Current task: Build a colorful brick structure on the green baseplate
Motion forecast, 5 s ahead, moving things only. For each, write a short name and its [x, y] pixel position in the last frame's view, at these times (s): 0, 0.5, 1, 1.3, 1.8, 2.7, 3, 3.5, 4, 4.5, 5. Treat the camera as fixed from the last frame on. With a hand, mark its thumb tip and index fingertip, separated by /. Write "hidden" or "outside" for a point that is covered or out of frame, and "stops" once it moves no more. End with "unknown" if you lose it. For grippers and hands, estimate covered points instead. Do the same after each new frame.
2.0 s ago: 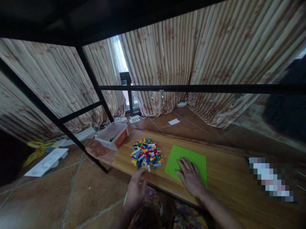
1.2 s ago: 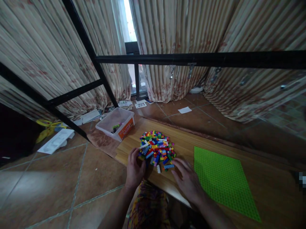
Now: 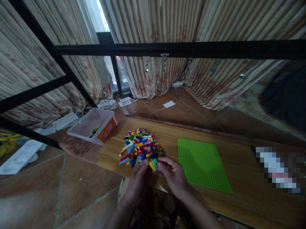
wide blue brick: hidden hidden hidden hidden hidden [174, 161] [169, 156] [163, 153] [156, 154] [148, 155] [163, 162]
yellow and green brick cluster: [153, 165] [162, 167] [165, 169] [165, 168] [165, 168] [163, 160] [158, 157] [157, 159] hidden hidden hidden
left hand: [149, 161]/[154, 162] [168, 169]/[167, 170] [171, 171]/[169, 174] [173, 171]/[170, 172] [170, 170]/[169, 170] [167, 162]/[167, 163] [163, 159]/[159, 156] [139, 164]/[137, 159] [137, 166]/[139, 157] [137, 164]/[138, 156] [165, 166]/[165, 167]
right hand: [158, 163]/[155, 161] [169, 166]/[167, 168] [168, 165]/[164, 166] [169, 164]/[165, 167] [170, 163]/[165, 166] [168, 155]/[164, 159] [164, 152]/[163, 152] [168, 156]/[164, 151] [147, 160]/[140, 153] [148, 158]/[145, 155] [165, 165]/[160, 162]

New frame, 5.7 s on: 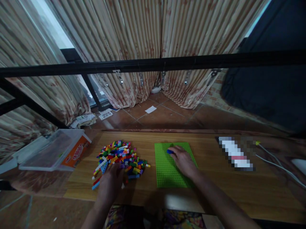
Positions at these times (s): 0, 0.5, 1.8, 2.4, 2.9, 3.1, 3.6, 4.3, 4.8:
green baseplate: [175, 165] [175, 165] [185, 178] stops
wide blue brick: [170, 152] [166, 152] [171, 166] [172, 164] stops
left hand: [122, 168]/[123, 168] [138, 163]/[139, 157] [166, 172]/[167, 162] [167, 172]/[167, 163] [167, 173]/[167, 163] [167, 173]/[169, 164] [168, 174]/[172, 167] [167, 182]/[168, 171] [154, 203]/[158, 189]
right hand: [171, 153]/[167, 151] [168, 153]/[164, 153] [175, 168]/[170, 166] [175, 165]/[171, 164] [174, 165]/[169, 165] [174, 165]/[169, 165] [173, 166]/[170, 166] [187, 178]/[186, 166] [180, 183]/[178, 173]

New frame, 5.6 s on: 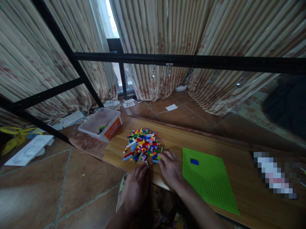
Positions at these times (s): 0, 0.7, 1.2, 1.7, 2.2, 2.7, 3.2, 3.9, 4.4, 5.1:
yellow brick: hidden hidden [161, 158] [168, 170] [181, 181] [223, 175] [217, 174] [209, 177] [176, 175] [173, 171]
left hand: [147, 177]/[150, 167] [149, 172]/[151, 164] [150, 171]/[151, 161] [168, 170]/[170, 168] [182, 185]/[180, 184] [163, 158]/[158, 160] [164, 156]/[159, 154] [183, 182]/[186, 182] [161, 171]/[164, 170] [159, 169]/[161, 168]
right hand: [161, 160]/[157, 156] [164, 160]/[162, 157] [166, 161]/[163, 160] [171, 176]/[167, 168] [184, 186]/[176, 180] [227, 176]/[219, 173] [219, 177]/[216, 171] [213, 181]/[209, 177] [178, 179]/[175, 176] [166, 156]/[163, 154]

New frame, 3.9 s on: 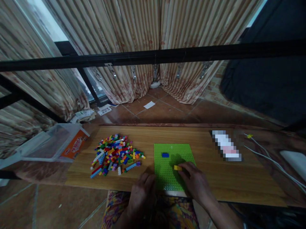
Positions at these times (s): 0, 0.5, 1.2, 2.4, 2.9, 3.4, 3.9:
yellow brick: [177, 167] [147, 177] [144, 173] stops
square orange brick: hidden hidden [135, 157] [170, 155] [169, 154] [169, 153] [170, 155]
left hand: [154, 181]/[157, 181] [131, 178]/[135, 176] [129, 177]/[132, 174] [164, 164]/[169, 155] [165, 163]/[169, 155] [165, 164]/[170, 156] [132, 168]/[138, 159]
right hand: [180, 170]/[178, 168] [150, 180]/[147, 178] [137, 160]/[133, 159] [171, 156]/[168, 154] [171, 154]/[168, 154] [172, 154]/[168, 153] [148, 180]/[145, 172]

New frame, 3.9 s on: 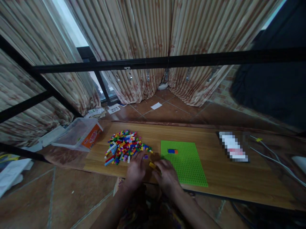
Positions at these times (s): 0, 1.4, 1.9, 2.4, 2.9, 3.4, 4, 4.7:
yellow brick: [152, 165] [180, 152] stops
left hand: [142, 159]/[147, 152] [167, 158]/[164, 144] [167, 159]/[165, 145] [177, 162]/[180, 151] [181, 162]/[182, 153] [181, 162]/[181, 153] [177, 161]/[179, 150] [172, 157]/[168, 146]
right hand: [155, 171]/[153, 164] [184, 153]/[182, 145] [184, 154]/[182, 146] [184, 154]/[181, 146] [185, 152]/[182, 147] [183, 150]/[181, 152] [185, 150]/[182, 151] [189, 154]/[186, 149]

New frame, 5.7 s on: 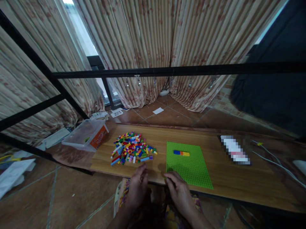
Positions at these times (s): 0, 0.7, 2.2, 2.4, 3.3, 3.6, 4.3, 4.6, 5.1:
dark blue brick: hidden hidden [157, 162] [159, 166] [152, 163] [175, 161] [189, 156] [188, 156] [191, 156]
small orange-red brick: hidden hidden [156, 158] [160, 164] [158, 157] hidden hidden hidden hidden
left hand: [146, 174]/[148, 166] [141, 170]/[144, 166] [156, 164]/[157, 163] [160, 171]/[163, 169] [151, 167]/[150, 164] [174, 168]/[177, 168] [186, 163]/[189, 159] stops
right hand: [168, 180]/[162, 177] [155, 165]/[150, 163] [159, 165]/[159, 157] [159, 164]/[157, 163] [159, 161]/[156, 157] [177, 162]/[176, 161] [195, 159]/[191, 156] [192, 160]/[188, 155] [196, 159]/[192, 159]

